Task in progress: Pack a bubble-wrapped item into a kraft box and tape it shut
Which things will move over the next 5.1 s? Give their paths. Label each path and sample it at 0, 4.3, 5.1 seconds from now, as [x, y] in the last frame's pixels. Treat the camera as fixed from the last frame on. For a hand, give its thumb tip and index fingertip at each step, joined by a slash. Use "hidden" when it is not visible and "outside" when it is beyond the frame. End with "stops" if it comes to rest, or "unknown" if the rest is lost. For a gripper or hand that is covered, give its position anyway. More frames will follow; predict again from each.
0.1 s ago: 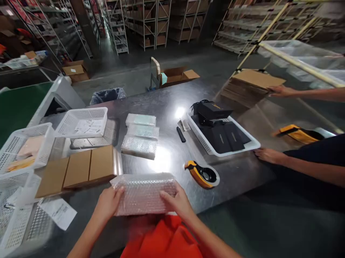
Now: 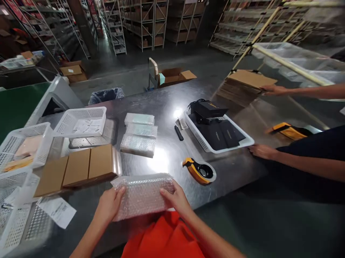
left hand: [124, 187]/[122, 194] [136, 209]/[138, 207] unknown
right hand: [160, 188]/[161, 180] [185, 176]/[182, 173] [158, 197]/[158, 175]

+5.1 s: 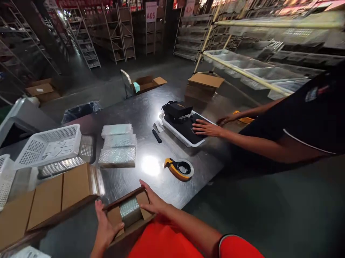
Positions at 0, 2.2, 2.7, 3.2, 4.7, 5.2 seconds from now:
small kraft cardboard box: [128, 217] hidden [131, 223] [132, 225] stops
yellow and black tape dispenser: [180, 169] [180, 168] [172, 182] [132, 223] [126, 227] [127, 226]
right hand: [141, 209]/[139, 184] [169, 179]/[173, 169] [173, 184]/[177, 188] [137, 215]/[148, 221] [123, 220]/[139, 223] [124, 221]/[139, 223]

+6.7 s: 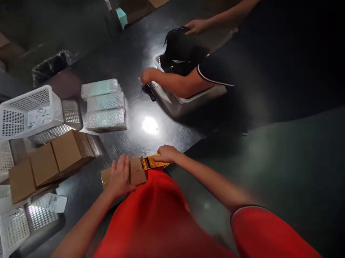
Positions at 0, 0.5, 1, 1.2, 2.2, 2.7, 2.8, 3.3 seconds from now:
small kraft cardboard box: [124, 176] [121, 183] [117, 170] [120, 157] [98, 147] [97, 147] [96, 146] [91, 139]
yellow and black tape dispenser: [158, 161] [156, 164] [146, 139] [162, 130] [176, 131] stops
left hand: [132, 186]/[128, 158] [141, 184]/[134, 160] [132, 181]/[120, 164] [124, 175]/[130, 171] [99, 162]/[100, 148] [113, 155]/[114, 145] [113, 153]/[113, 143] [109, 143]/[107, 132]
right hand: [154, 159]/[159, 157] [145, 155]/[150, 150] [144, 151]/[147, 143] [158, 141]/[159, 135] [131, 139]/[126, 131] [116, 126]/[108, 116] [118, 124]/[109, 114] [124, 121]/[115, 112]

